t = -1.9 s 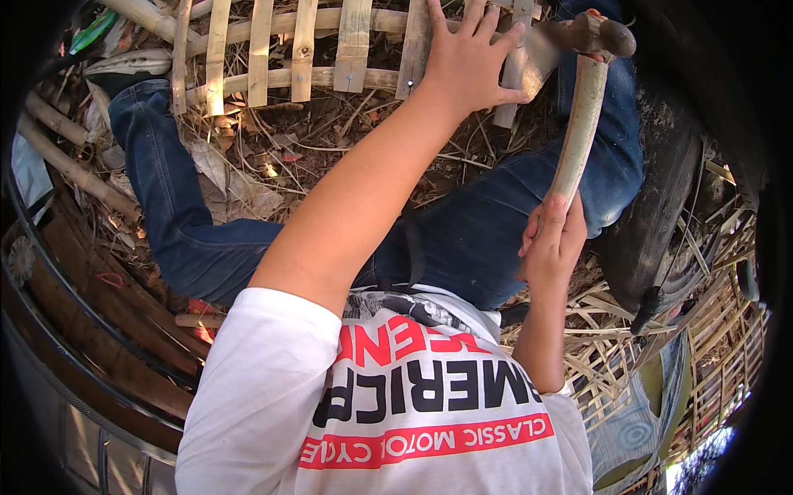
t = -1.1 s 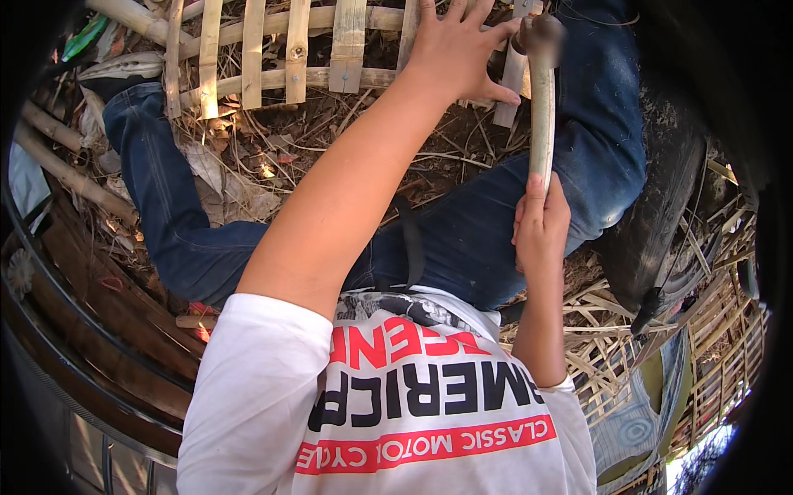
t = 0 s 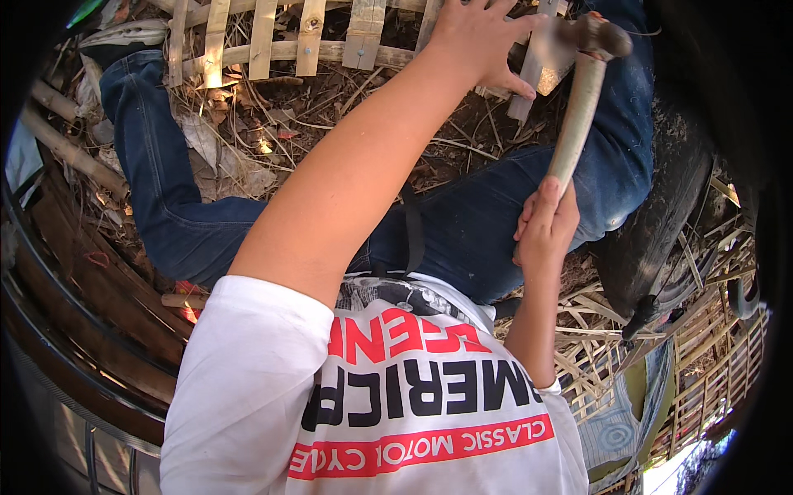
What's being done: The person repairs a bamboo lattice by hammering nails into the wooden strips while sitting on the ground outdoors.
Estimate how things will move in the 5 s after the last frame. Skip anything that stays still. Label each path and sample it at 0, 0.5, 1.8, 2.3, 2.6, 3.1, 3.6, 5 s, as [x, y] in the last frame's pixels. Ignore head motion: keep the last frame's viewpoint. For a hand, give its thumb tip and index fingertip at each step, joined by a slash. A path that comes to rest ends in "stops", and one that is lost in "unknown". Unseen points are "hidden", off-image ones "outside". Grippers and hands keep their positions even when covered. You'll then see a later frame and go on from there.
bamboo lattice panel: [362, 19] [367, 14] [363, 18] [376, 7] outside outside hidden outside
hammer with bamboo handle: [572, 134] [592, 148] [564, 138] [585, 159] [599, 178] [600, 182] [590, 170] [600, 180]
left hand: [531, 92]/[547, 11] [535, 101]/[555, 16] [520, 106]/[542, 16] [528, 102]/[542, 12] [499, 48]/[511, 26] [490, 20]/outside unknown
right hand: [555, 173]/[535, 188] [571, 194]/[544, 200] [556, 174]/[539, 198] [569, 198]/[544, 218] [578, 208]/[554, 227] [571, 202]/[545, 215] [560, 196]/[538, 207] [561, 207]/[550, 212]

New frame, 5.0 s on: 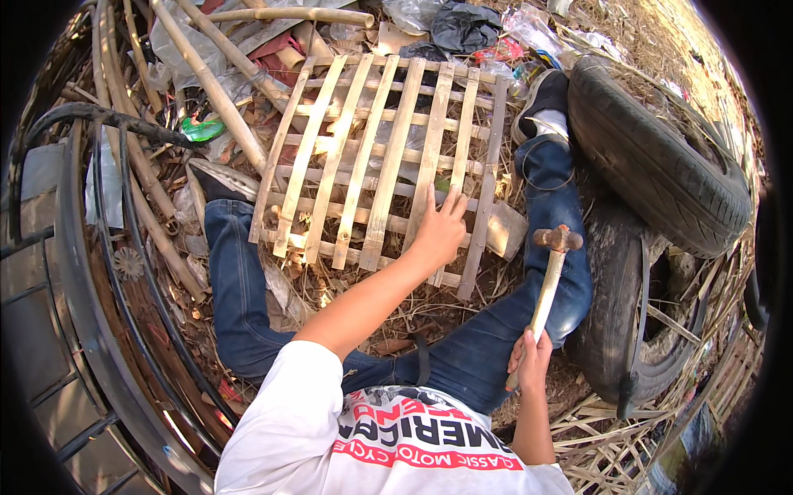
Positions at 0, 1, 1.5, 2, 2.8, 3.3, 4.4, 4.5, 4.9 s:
bamboo lattice panel: [382, 161] [389, 159] [393, 158] [360, 164] [350, 145] [368, 163] [382, 158] [388, 148] [411, 137]
hammer with bamboo handle: [545, 301] [608, 288] [628, 308] [617, 303] [565, 314] [595, 261] stops
left hand: [447, 248]/[452, 225] [297, 247]/[311, 248] [302, 240]/[324, 232] [308, 232]/[311, 223] [244, 177]/[240, 175] [307, 240]/[308, 216] [250, 145]/[298, 161] [266, 131]/[308, 157] [323, 129]/[335, 136]
right hand: [528, 329]/[523, 336] [603, 327]/[616, 326] [621, 339]/[634, 338] [611, 342]/[623, 342] [559, 335]/[590, 312] [564, 307]/[504, 261] [536, 186]/[527, 179] [551, 174]/[539, 170] [588, 145]/[575, 137]

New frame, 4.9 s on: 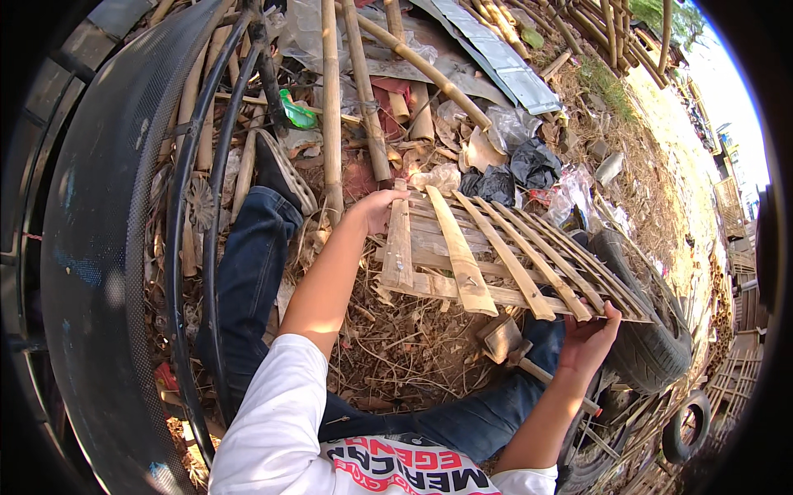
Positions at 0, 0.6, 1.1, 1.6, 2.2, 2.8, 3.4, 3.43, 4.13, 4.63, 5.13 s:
bamboo lattice panel: [496, 247] [501, 261] [441, 235] [426, 228] [437, 243] [461, 250] [454, 249] [452, 249] [456, 251] [450, 245] [441, 247]
left hand: [412, 192]/[414, 204] [372, 272]/[388, 277] [381, 346]/[385, 342] [390, 339]/[395, 338] [410, 339]/[414, 346] [453, 345]/[455, 324] [448, 334]/[446, 317] [446, 335]/[445, 318] [439, 339]/[440, 326] [446, 337]/[445, 320] [333, 184]/[311, 188]
right hand: [610, 304]/[601, 296] [648, 305]/[635, 288] [572, 235]/[558, 215] [527, 224]/[524, 207] [515, 229]/[516, 214] [477, 350]/[480, 344] [477, 346]/[475, 328] [479, 345]/[476, 330] [493, 341]/[486, 335] [494, 326]/[480, 335] [497, 332]/[493, 336]

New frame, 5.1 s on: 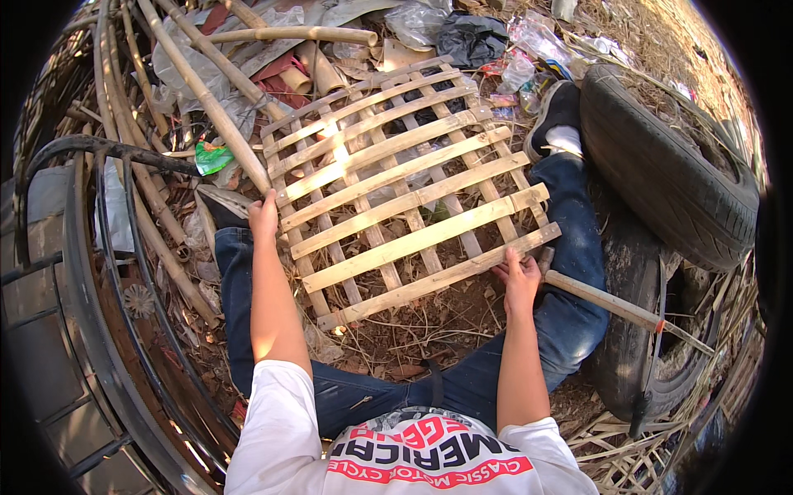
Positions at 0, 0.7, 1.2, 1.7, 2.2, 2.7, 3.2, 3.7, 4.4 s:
bamboo lattice panel: [399, 186] [385, 188] [382, 226] [385, 225] [378, 228] [380, 227] [383, 231] [389, 224] [382, 224]
left hand: [272, 189]/[261, 202] [261, 237]/[277, 243] [266, 296]/[274, 297] [274, 291]/[274, 291] [266, 287]/[270, 289] [265, 288]/[273, 296] [323, 270]/[301, 257] [475, 290]/[496, 250] [471, 290]/[491, 247]
right hand: [510, 248]/[510, 253] [524, 248]/[526, 242] [499, 245]/[509, 244] [500, 247]/[520, 243] [494, 254]/[512, 249] [495, 256]/[512, 240] [505, 255]/[523, 232] [506, 269]/[518, 238] [502, 263]/[514, 233]

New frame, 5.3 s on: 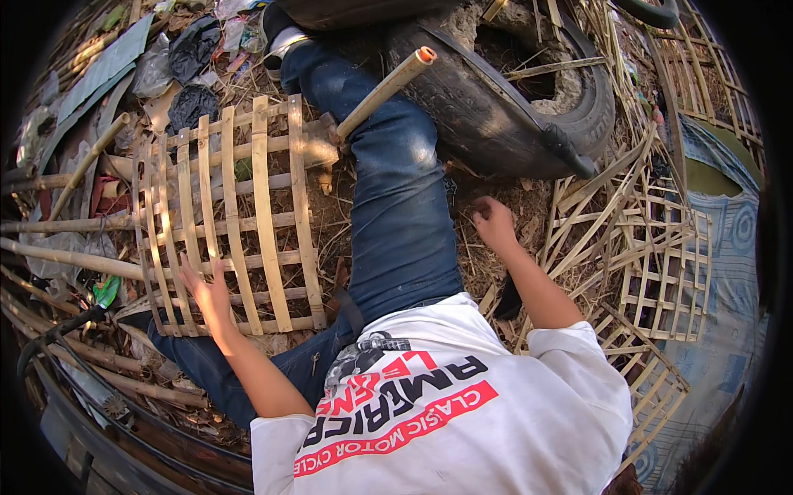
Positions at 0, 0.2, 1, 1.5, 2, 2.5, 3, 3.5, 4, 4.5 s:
small metal nail: hidden hidden hidden hidden hidden hidden hidden [457, 227] [327, 233] [293, 201]
left hand: [219, 261]/[182, 253] [212, 267]/[176, 259] [208, 272]/[169, 259] [211, 279]/[174, 269] [213, 281]/[177, 273] [214, 282]/[179, 274] unknown
right hand: [476, 215]/[476, 204] [462, 205]/[465, 194] [460, 199]/[460, 191] [444, 196]/[445, 184] [456, 203]/[456, 194] [457, 193]/[458, 187] [466, 188]/[463, 187] [451, 213]/[444, 204] [335, 231]/[330, 223] [296, 192]/[294, 188]

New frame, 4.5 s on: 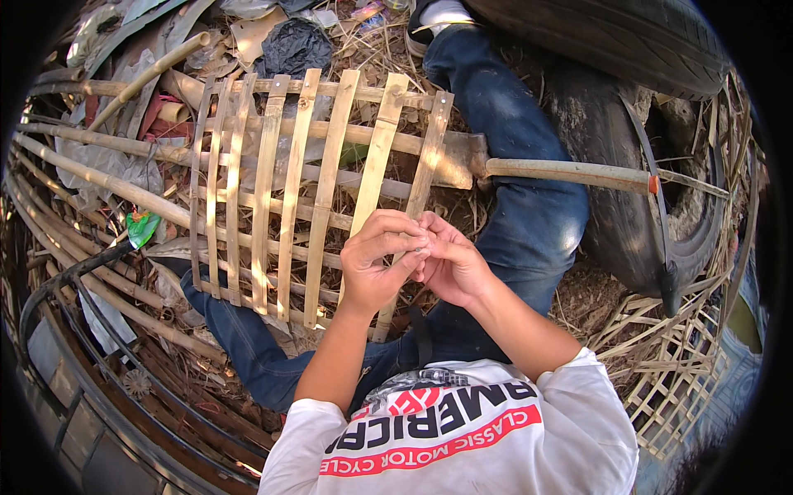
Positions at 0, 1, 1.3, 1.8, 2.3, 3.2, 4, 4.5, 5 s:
hammer with bamboo handle: [561, 171] [561, 171] [561, 171] [561, 171] [559, 169] [469, 209] [466, 205] [468, 205] [481, 207]
small metal nail: [423, 245] [432, 149] [430, 153] [433, 147] [440, 148] [434, 147] [438, 148] stops
left hand: [427, 251]/[422, 240] [426, 146]/[424, 141] [427, 148]/[427, 144] [429, 152]/[428, 145] [432, 151]/[432, 145] [430, 150]/[429, 146] [432, 151]/[431, 147] stops
right hand: [430, 236]/[425, 223] [428, 171]/[433, 176] [430, 172]/[436, 176] [442, 138]/[441, 139] [530, 194]/[533, 169] [468, 200]/[463, 227] [468, 198]/[464, 228] [465, 196]/[464, 225] [482, 193]/[476, 221]

